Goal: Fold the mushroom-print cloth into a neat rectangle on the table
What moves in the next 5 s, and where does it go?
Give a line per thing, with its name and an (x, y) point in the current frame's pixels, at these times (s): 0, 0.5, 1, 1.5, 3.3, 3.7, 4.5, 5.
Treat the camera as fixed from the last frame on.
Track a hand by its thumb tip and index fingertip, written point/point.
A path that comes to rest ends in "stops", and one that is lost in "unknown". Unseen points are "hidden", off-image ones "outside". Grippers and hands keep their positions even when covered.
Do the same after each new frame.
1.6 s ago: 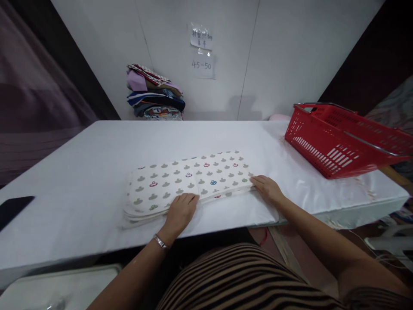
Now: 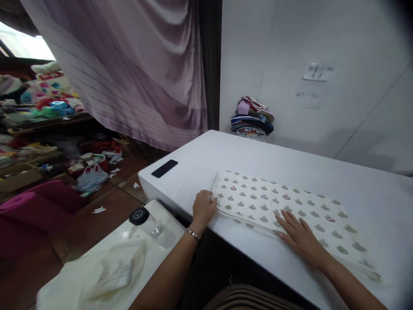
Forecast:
white mushroom-print cloth: (284, 211) (276, 208) (267, 206) (264, 203) (306, 212) (302, 211) stops
left hand: (215, 198)/(213, 195) (217, 190)/(213, 192) (220, 186)/(217, 189) (222, 186)/(221, 185) (310, 213)/(310, 210) (288, 203)/(285, 197) (290, 207)/(285, 196) (287, 207)/(279, 192)
right hand: (280, 233)/(275, 216) (259, 195)/(262, 187) (256, 190)/(261, 182) (254, 191)/(257, 183) (322, 213)/(326, 203) (319, 212)/(323, 214) (332, 211)/(332, 215) (325, 211)/(329, 212)

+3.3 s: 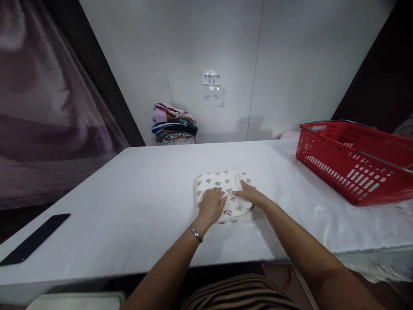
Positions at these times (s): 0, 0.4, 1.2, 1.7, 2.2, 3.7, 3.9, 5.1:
left hand: (225, 197)/(227, 194) (212, 197)/(211, 192) (214, 199)/(211, 191) (214, 200)/(207, 190) (214, 200)/(207, 190) (242, 224)/(227, 204) (235, 229)/(220, 208) (234, 228)/(227, 220)
right hand: (234, 192)/(238, 181) (235, 190)/(239, 190) (242, 185)/(243, 188) (240, 187)/(243, 186) (235, 183)/(240, 183) (194, 159)/(192, 149) (189, 160)/(186, 151) (249, 181)/(251, 172)

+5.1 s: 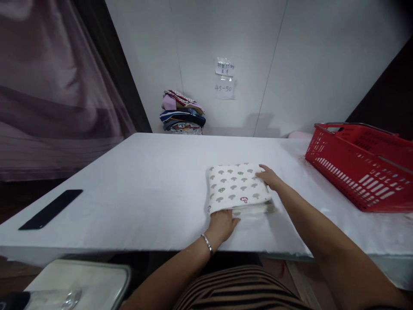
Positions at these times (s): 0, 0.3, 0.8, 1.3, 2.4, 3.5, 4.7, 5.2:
white mushroom-print cloth: (239, 188) (241, 189) (240, 188) (236, 188) (232, 185) (223, 184) (224, 181) (221, 178)
left hand: (239, 219)/(231, 211) (243, 224)/(234, 214) (236, 207)/(231, 193) (235, 198)/(231, 189) (216, 174)/(211, 163) (221, 202)/(216, 202) (216, 184)/(213, 177) (238, 196)/(236, 195)
right hand: (256, 176)/(258, 168) (259, 179)/(258, 171) (253, 179)/(255, 167) (242, 189)/(243, 179) (250, 191)/(254, 179) (244, 178)/(244, 177) (231, 206)/(226, 197) (253, 183)/(247, 181)

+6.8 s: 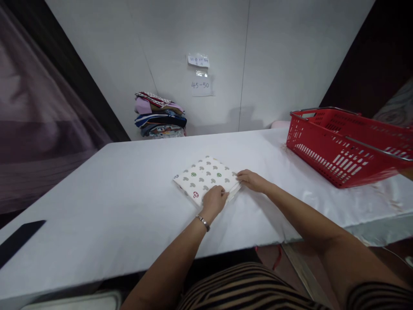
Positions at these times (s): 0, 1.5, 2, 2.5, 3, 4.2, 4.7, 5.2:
left hand: (226, 193)/(224, 194) (232, 185)/(231, 188) (233, 185)/(231, 186) (232, 183)/(231, 184) (231, 184)/(231, 183) (232, 186)/(233, 186) (235, 188)/(233, 187) (232, 186)/(233, 185)

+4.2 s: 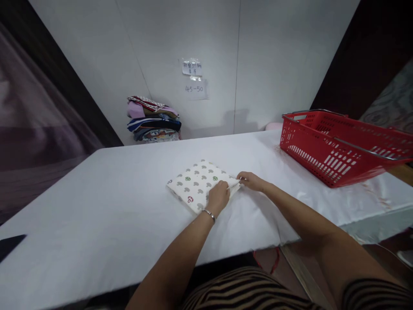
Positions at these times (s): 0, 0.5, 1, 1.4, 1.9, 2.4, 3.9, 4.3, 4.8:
left hand: (227, 189)/(228, 190) (230, 191)/(228, 191) (227, 189)/(228, 189) (235, 187)/(231, 184) (233, 187)/(231, 183) (228, 193)/(228, 188) (224, 201)/(222, 200) (225, 194)/(224, 195) (225, 198)/(226, 198)

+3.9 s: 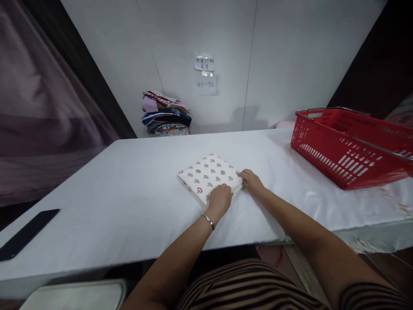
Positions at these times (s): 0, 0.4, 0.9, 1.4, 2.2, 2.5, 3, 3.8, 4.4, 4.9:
white mushroom-print cloth: (210, 177) (210, 177) (210, 176) (210, 178) (210, 178) (210, 178) (210, 177) (215, 182) stops
left hand: (231, 194)/(229, 194) (233, 187)/(231, 188) (232, 191)/(233, 191) (232, 192)/(232, 192) (232, 191)/(232, 192) (234, 193)/(233, 193) (229, 194)/(229, 193) (219, 203)/(219, 195) (205, 194)/(208, 188) (185, 182)/(183, 170)
right hand: (246, 180)/(237, 177) (246, 181)/(237, 176) (246, 183)/(237, 176) (243, 177)/(239, 179) (249, 180)/(243, 181) (248, 184)/(242, 181) (246, 183)/(240, 181) (246, 184)/(244, 183) (217, 185)/(217, 175) (217, 185)/(216, 175)

